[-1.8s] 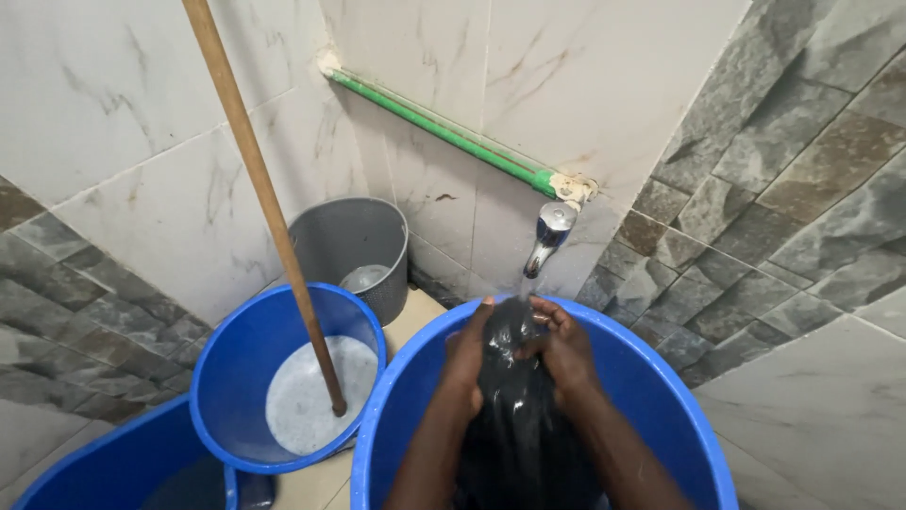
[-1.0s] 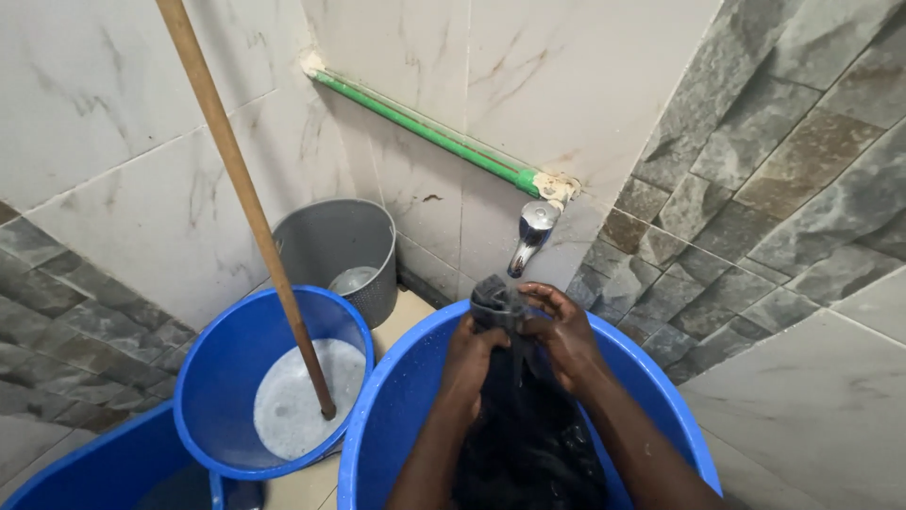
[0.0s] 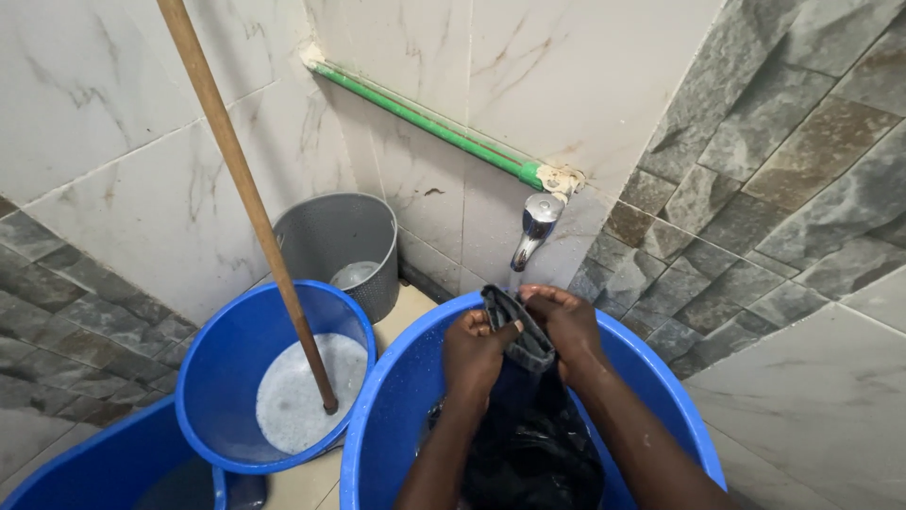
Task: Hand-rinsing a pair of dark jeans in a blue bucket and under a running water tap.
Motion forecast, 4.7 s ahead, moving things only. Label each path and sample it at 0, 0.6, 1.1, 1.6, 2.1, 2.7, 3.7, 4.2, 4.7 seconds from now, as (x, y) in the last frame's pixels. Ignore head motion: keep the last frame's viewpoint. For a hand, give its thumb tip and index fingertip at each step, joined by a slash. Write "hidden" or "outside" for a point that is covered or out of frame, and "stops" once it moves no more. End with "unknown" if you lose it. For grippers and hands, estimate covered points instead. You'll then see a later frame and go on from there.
dark wet jeans: (527, 411) (526, 405) (524, 403) (526, 406) (525, 400) (519, 395) (524, 400) (544, 431) (505, 431)
left hand: (521, 324)/(505, 317) (495, 306)/(494, 296) (483, 305)/(475, 293) (485, 321)/(502, 308) (514, 301)/(493, 306) (467, 304)/(477, 342) (472, 304)/(481, 303) (546, 349)/(552, 348) (492, 325)/(516, 354)
right hand: (524, 295)/(522, 288) (532, 292)/(533, 282) (532, 288)/(534, 280) (527, 283)/(524, 279) (529, 284)/(527, 268) (543, 269)/(546, 258) (512, 225)/(532, 198) (600, 299)/(568, 331) (515, 380)/(499, 350)

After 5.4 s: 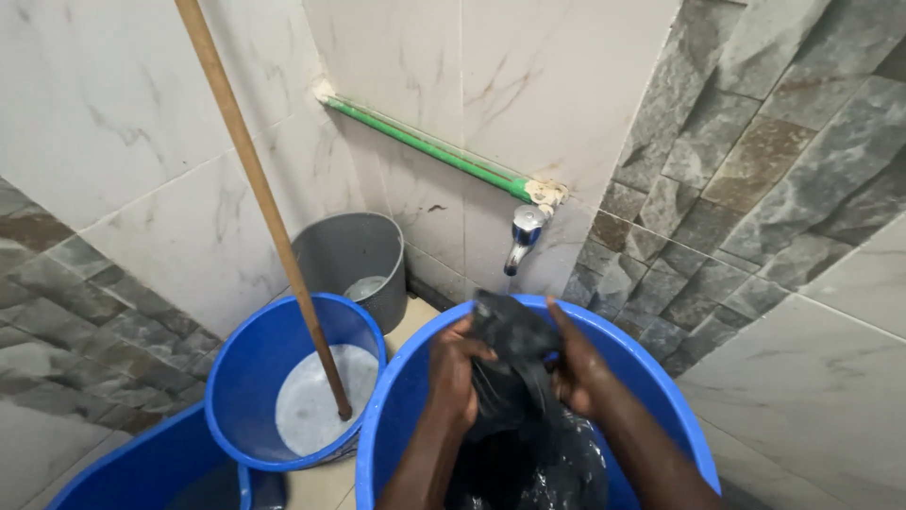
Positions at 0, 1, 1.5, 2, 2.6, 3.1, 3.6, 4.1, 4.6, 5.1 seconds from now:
dark wet jeans: (517, 404) (507, 400) (508, 396) (516, 389) (506, 391) (512, 395) (519, 401) (495, 416) (515, 403) (521, 382)
left hand: (501, 363)/(507, 315) (492, 345)/(492, 328) (469, 306)/(480, 328) (442, 299)/(450, 346) (496, 324)/(476, 300) (507, 357)/(478, 317) (484, 337)/(501, 339) (454, 315)/(496, 333) (493, 312)/(500, 308) (483, 306)/(485, 303)
right hand: (542, 296)/(531, 331) (569, 357)/(554, 290) (529, 337)/(526, 315) (554, 318)/(550, 303) (556, 331)/(550, 308) (547, 315)/(547, 285) (532, 350)/(540, 291) (511, 408)/(473, 333) (505, 339)/(521, 297) (517, 241)/(541, 207)

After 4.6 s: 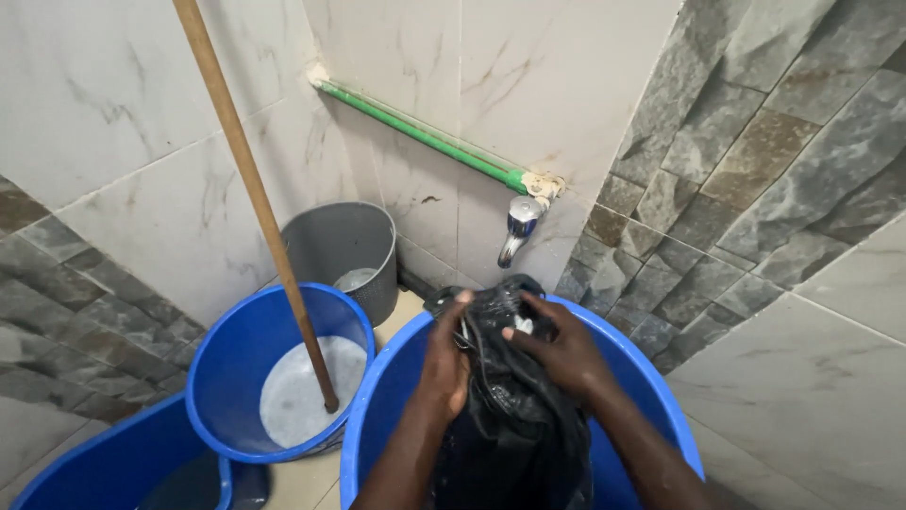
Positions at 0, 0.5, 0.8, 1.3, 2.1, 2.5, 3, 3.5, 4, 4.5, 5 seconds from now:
dark wet jeans: (510, 397) (516, 375) (516, 371) (507, 369) (492, 365) (501, 362) (509, 371) (506, 338) (510, 347) (509, 352) (506, 358)
left hand: (491, 303)/(497, 300) (478, 297)/(481, 295) (476, 284)/(481, 287) (448, 293)/(449, 303) (451, 288)/(431, 289) (465, 285)/(452, 285) (493, 295)/(486, 279) (436, 289)/(457, 284) (464, 308)/(461, 295) (465, 288)/(471, 280) (472, 296)/(467, 286)
right hand: (501, 332)/(518, 290) (517, 231)/(542, 197) (519, 227)/(524, 207) (564, 268)/(568, 259) (524, 282)/(521, 283) (524, 275)/(535, 280) (535, 291)/(546, 304) (576, 267)/(576, 258) (559, 290)/(569, 284) (531, 285)/(529, 288) (515, 295)/(511, 287)

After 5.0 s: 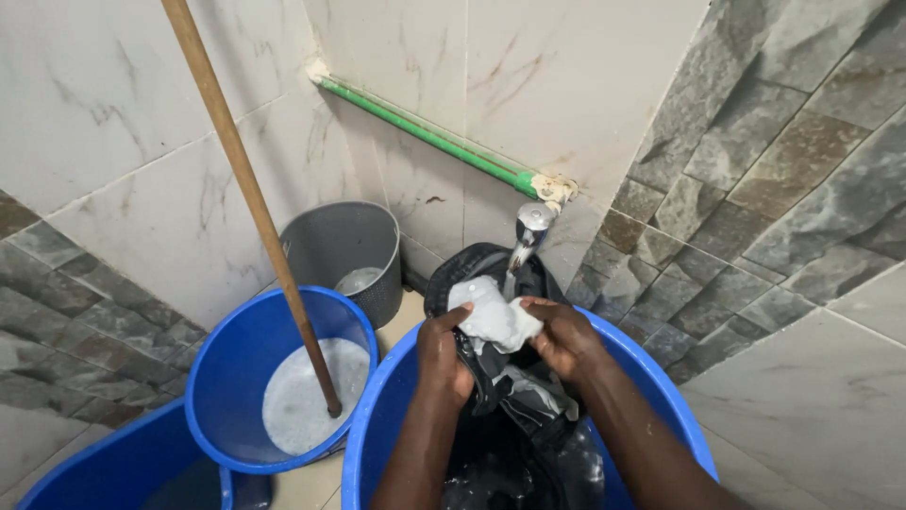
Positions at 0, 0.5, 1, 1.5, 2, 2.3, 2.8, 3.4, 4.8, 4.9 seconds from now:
dark wet jeans: (512, 371) (516, 371) (512, 371) (501, 431) (508, 384) (509, 392) (512, 392) (513, 386) (519, 409) (519, 405)
left hand: (477, 307)/(471, 296) (446, 303)/(461, 289) (455, 298)/(434, 298) (469, 317)/(474, 323) (472, 308)/(469, 292) (482, 302)/(464, 295) (496, 283)/(475, 286) (482, 303)/(484, 290) (485, 341)/(493, 338) (489, 341)/(495, 332)
right hand: (522, 304)/(517, 296) (557, 321)/(584, 305) (575, 286)/(563, 289) (476, 364)/(481, 366) (534, 282)/(525, 281) (524, 282)/(523, 269) (528, 238)/(509, 210) (563, 313)/(567, 319) (581, 350)/(592, 334) (583, 341)/(583, 311)

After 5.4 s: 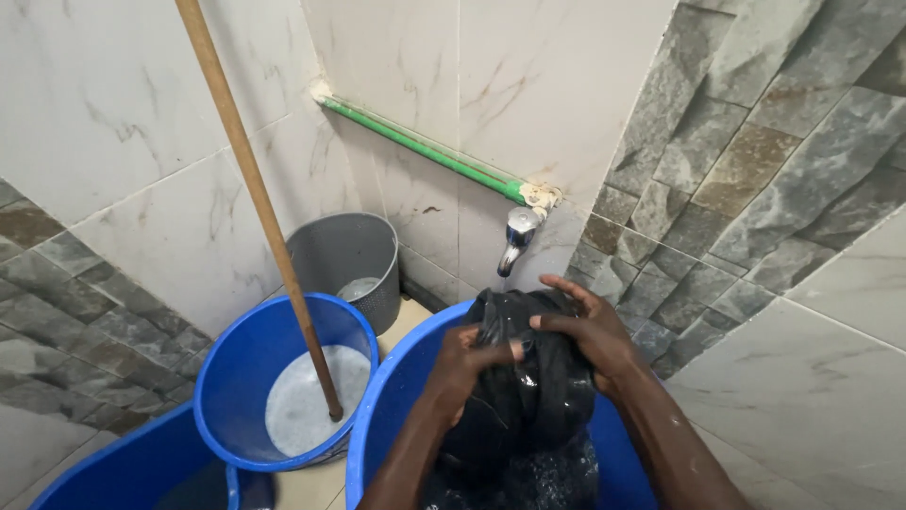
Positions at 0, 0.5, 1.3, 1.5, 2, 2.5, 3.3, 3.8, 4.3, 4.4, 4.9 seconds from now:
dark wet jeans: (521, 390) (519, 384) (532, 390) (551, 383) (518, 390) (512, 393) (504, 378) (502, 374) (499, 374) (502, 375) (511, 384)
left hand: (520, 342)/(525, 330) (489, 311)/(494, 303) (500, 353)/(472, 284) (554, 389)/(535, 304) (543, 368)/(528, 336) (523, 358)/(503, 327) (499, 315)/(489, 318) (503, 308)/(480, 312) (486, 296)/(470, 304) (483, 291)/(471, 311) (480, 283)/(479, 316)
right hand: (534, 322)/(540, 278) (527, 325)/(532, 249) (555, 358)/(559, 267) (579, 332)/(570, 253) (532, 314)/(533, 260) (517, 335)/(509, 285) (519, 219)/(514, 214) (512, 238)/(500, 227) (507, 240)/(505, 207) (506, 237)/(521, 194) (523, 272)/(512, 267)

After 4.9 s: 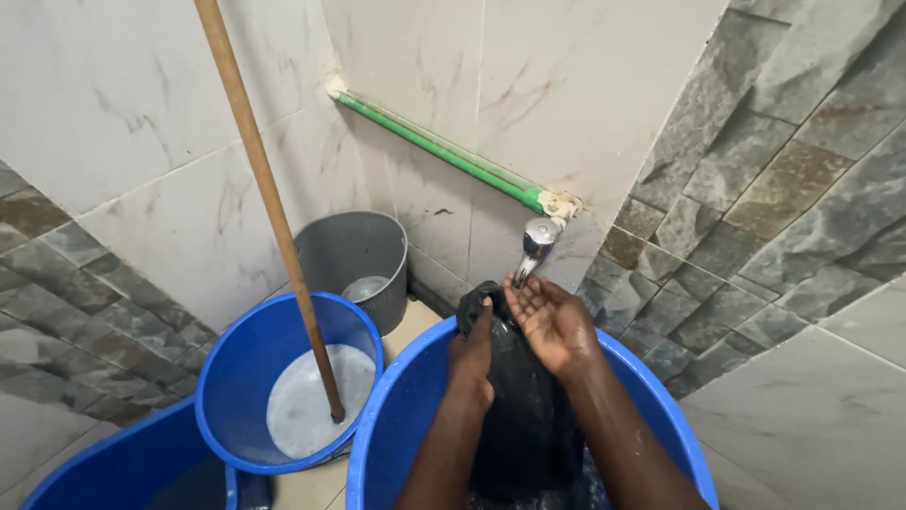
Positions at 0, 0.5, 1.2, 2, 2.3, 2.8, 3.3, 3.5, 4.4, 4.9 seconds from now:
dark wet jeans: (521, 399) (523, 408) (521, 402) (517, 390) (528, 395) (515, 404) (518, 402) (525, 391) (505, 382) (518, 381)
left hand: (494, 293)/(490, 326) (489, 297)/(500, 321) (490, 302)/(498, 324) (510, 329)/(507, 327) (527, 319)/(502, 301) (472, 293)/(488, 305) (548, 345)/(507, 308) (508, 303)/(506, 317) (459, 308)/(477, 309) (473, 309)/(494, 305)
right hand: (538, 282)/(527, 276) (530, 294)/(523, 285) (520, 309)/(529, 283) (503, 335)/(515, 320) (523, 324)/(544, 326) (508, 349)/(529, 321) (508, 315)/(531, 330) (504, 318)/(520, 324) (509, 321)/(510, 314) (537, 288)/(532, 280)

